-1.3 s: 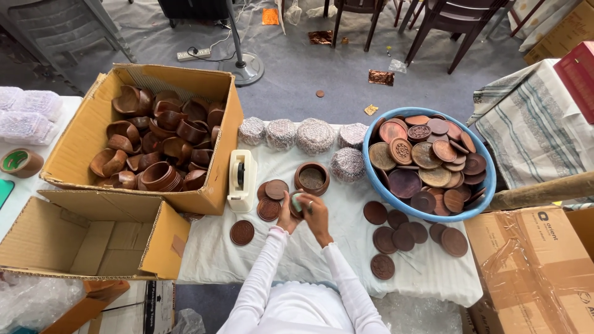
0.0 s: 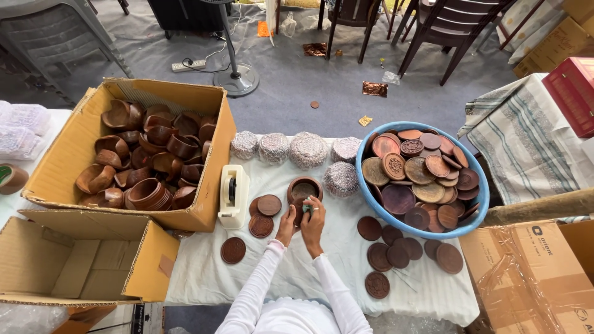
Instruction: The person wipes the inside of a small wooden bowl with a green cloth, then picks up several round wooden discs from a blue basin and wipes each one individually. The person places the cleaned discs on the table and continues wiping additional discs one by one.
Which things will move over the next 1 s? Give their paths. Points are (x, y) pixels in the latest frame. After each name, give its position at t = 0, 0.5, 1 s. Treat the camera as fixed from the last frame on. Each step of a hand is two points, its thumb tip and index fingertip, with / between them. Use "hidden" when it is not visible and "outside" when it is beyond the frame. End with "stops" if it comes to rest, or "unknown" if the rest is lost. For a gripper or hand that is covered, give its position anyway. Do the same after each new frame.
right hand: (307, 211)/(305, 201) (295, 212)/(298, 199) (295, 215)/(293, 201)

